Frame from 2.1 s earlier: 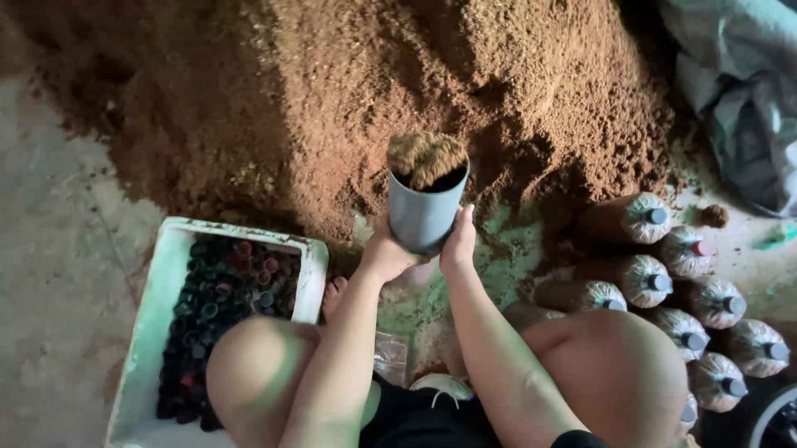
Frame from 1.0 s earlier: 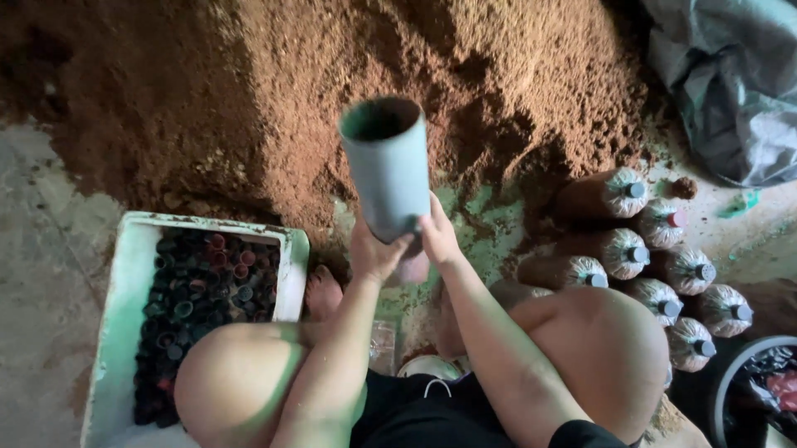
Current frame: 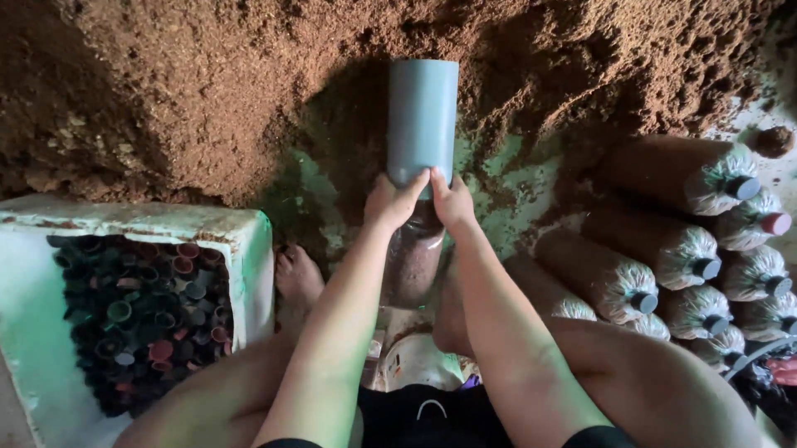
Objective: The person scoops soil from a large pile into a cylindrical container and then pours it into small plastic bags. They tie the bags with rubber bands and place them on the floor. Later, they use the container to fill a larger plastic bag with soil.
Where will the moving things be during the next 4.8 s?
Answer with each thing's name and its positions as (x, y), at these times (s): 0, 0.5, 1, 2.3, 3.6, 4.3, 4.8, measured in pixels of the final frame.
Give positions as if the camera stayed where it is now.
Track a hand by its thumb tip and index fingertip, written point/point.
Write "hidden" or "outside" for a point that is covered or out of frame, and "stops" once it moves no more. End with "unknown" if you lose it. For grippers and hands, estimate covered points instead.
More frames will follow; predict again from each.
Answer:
gray cylindrical scoop tube: (421, 124) (426, 124) (434, 104) (411, 263) (382, 226) (381, 223) (414, 197)
left hand: (434, 172)/(396, 184) (434, 184)/(402, 184) (447, 176)/(406, 161) (403, 331)/(343, 256) (393, 293)/(341, 230) (392, 300)/(342, 212) (399, 296)/(344, 210)
right hand: (430, 170)/(439, 182) (430, 161)/(439, 172) (438, 152)/(444, 148) (477, 252)/(436, 219) (456, 232)/(420, 200) (467, 193)/(435, 190) (481, 178)/(436, 175)

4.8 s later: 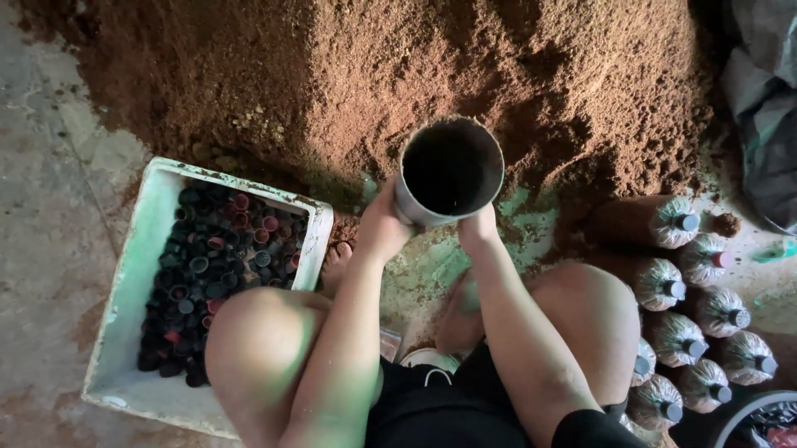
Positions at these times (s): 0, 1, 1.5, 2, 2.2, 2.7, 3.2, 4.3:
gray cylindrical scoop tube: (448, 173) (471, 176) (548, 147) (493, 179) (484, 180) (488, 186) stops
clear plastic bag of soil: hidden (438, 198) (438, 197) (435, 193) (434, 191) (425, 210) (412, 205) (421, 221)
left hand: (432, 233)/(404, 176) (441, 232)/(412, 175) (443, 203)/(414, 182) (404, 199)/(405, 201) (403, 200)/(404, 200) (398, 220)/(391, 214) (383, 196)/(389, 204) (392, 210)/(394, 225)
right hand: (489, 166)/(460, 174) (459, 219)/(502, 213) (513, 169)/(559, 181) (486, 214)/(493, 209) (482, 209)/(489, 190) (450, 222)/(456, 229) (433, 204)/(437, 212) (448, 235)/(457, 236)

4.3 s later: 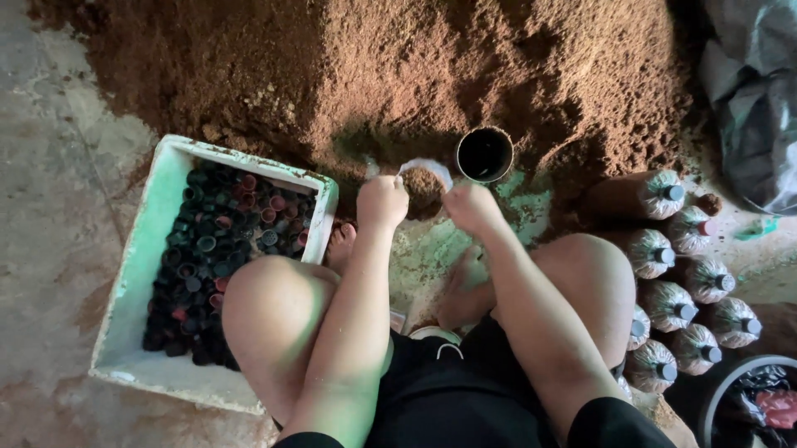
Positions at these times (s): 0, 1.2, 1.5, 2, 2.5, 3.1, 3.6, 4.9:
left hand: (396, 176)/(398, 193) (403, 179)/(400, 190) (406, 177)/(401, 191) (416, 194)/(394, 189) (401, 179)/(396, 194) (407, 166)/(400, 196) (406, 179)/(407, 193) (389, 189)/(391, 198)
right hand: (449, 204)/(458, 206) (446, 193)/(455, 205) (457, 185)/(463, 201) (447, 188)/(467, 211) (449, 195)/(461, 205) (464, 179)/(470, 188) (443, 207)/(454, 222) (452, 196)/(457, 206)

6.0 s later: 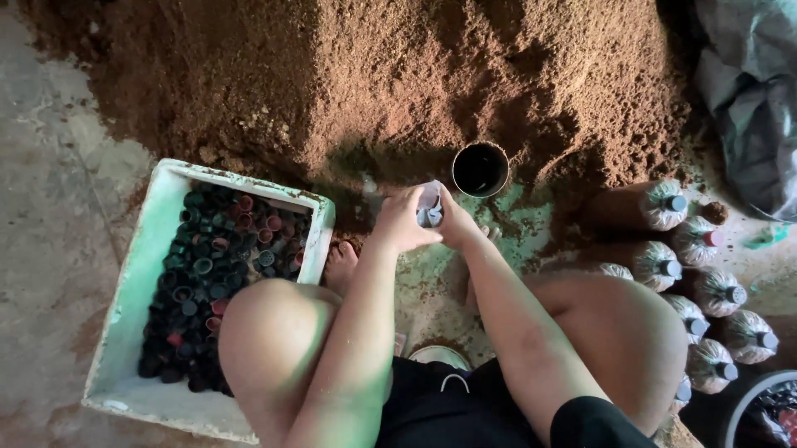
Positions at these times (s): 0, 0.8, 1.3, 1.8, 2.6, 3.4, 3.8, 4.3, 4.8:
clear plastic bag of soil: (427, 207) (419, 205) (424, 205) (396, 210) (399, 196) (404, 208) (406, 199) (409, 200) (372, 225)
left hand: (440, 237)/(421, 193) (416, 211)/(418, 202) (425, 209)/(426, 213) (445, 221)/(447, 217) (383, 196)/(382, 184) (383, 186)/(389, 185) (386, 190)/(396, 192) (394, 179)/(400, 182) (328, 165)/(337, 161)
right hand: (415, 237)/(438, 182) (415, 232)/(420, 194) (414, 220)/(417, 199) (421, 207)/(419, 179) (402, 178)/(398, 170) (412, 188)/(415, 176) (411, 192)/(413, 187) (400, 186)/(403, 189) (335, 169)/(331, 171)

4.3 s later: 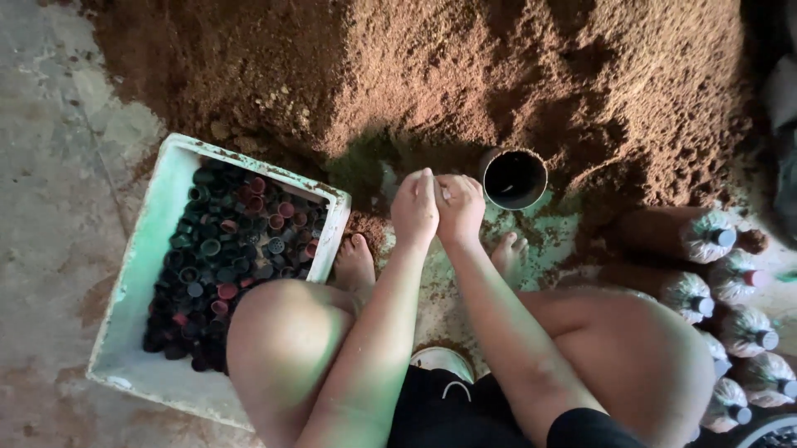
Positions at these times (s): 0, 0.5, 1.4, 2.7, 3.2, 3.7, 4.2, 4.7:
clear plastic bag of soil: (440, 199) (443, 217) stops
black plastic neck ring: hidden hidden hidden hidden (287, 200) (350, 187) (413, 143) (469, 117)
red plastic cap: hidden hidden hidden hidden (279, 199) (342, 186) (431, 144) (487, 118)
left hand: (428, 175)/(432, 177) (364, 158)/(372, 151) (283, 256)/(292, 247) (307, 251)/(270, 219) (303, 257)/(271, 220) (325, 209)/(323, 175) (419, 154)/(418, 156) (476, 132)/(479, 124)
right hand: (431, 182)/(434, 185) (369, 161)/(364, 162) (297, 240)/(299, 238) (292, 214)/(288, 206) (276, 210)/(275, 201) (348, 198)/(344, 191) (425, 169)/(427, 153) (477, 144)/(481, 127)

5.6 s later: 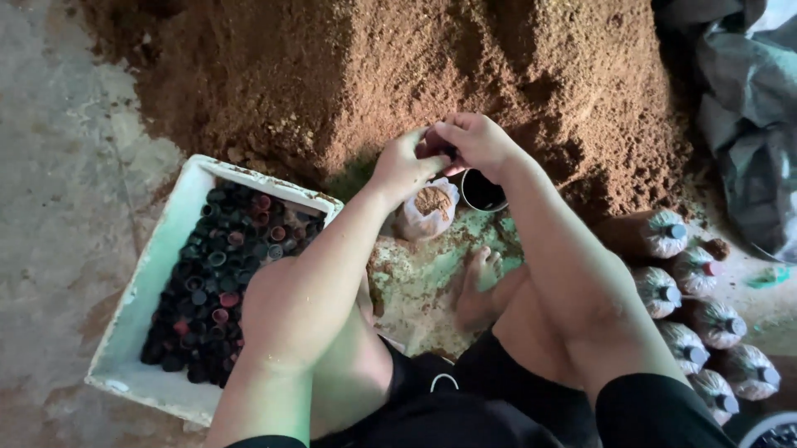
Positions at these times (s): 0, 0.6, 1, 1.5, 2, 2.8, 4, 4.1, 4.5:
clear plastic bag of soil: (426, 209) (426, 209) (426, 209) (441, 210) (439, 215) (436, 215) (431, 209) (434, 200) (438, 198)
black plastic neck ring: (430, 147) (433, 154) (443, 171) (473, 193) (466, 210) (451, 209) (441, 204) hidden hidden
red plastic cap: (440, 139) (478, 154) (482, 177) (486, 202) (490, 223) (473, 225) hidden hidden hidden
left hand: (445, 157)/(437, 137) (439, 159)/(434, 158) (448, 173)/(447, 175) (443, 230)/(430, 165) (438, 225)/(437, 179) (436, 217)/(443, 205) (435, 204)/(436, 204) stops
right hand: (438, 126)/(438, 138) (470, 173)/(466, 147) (444, 185)/(444, 163) (475, 208)/(469, 191) (471, 227)/(456, 201) (455, 222)/(443, 202) (441, 204)/(437, 198) (437, 211)/(436, 198) (436, 220)/(437, 208)

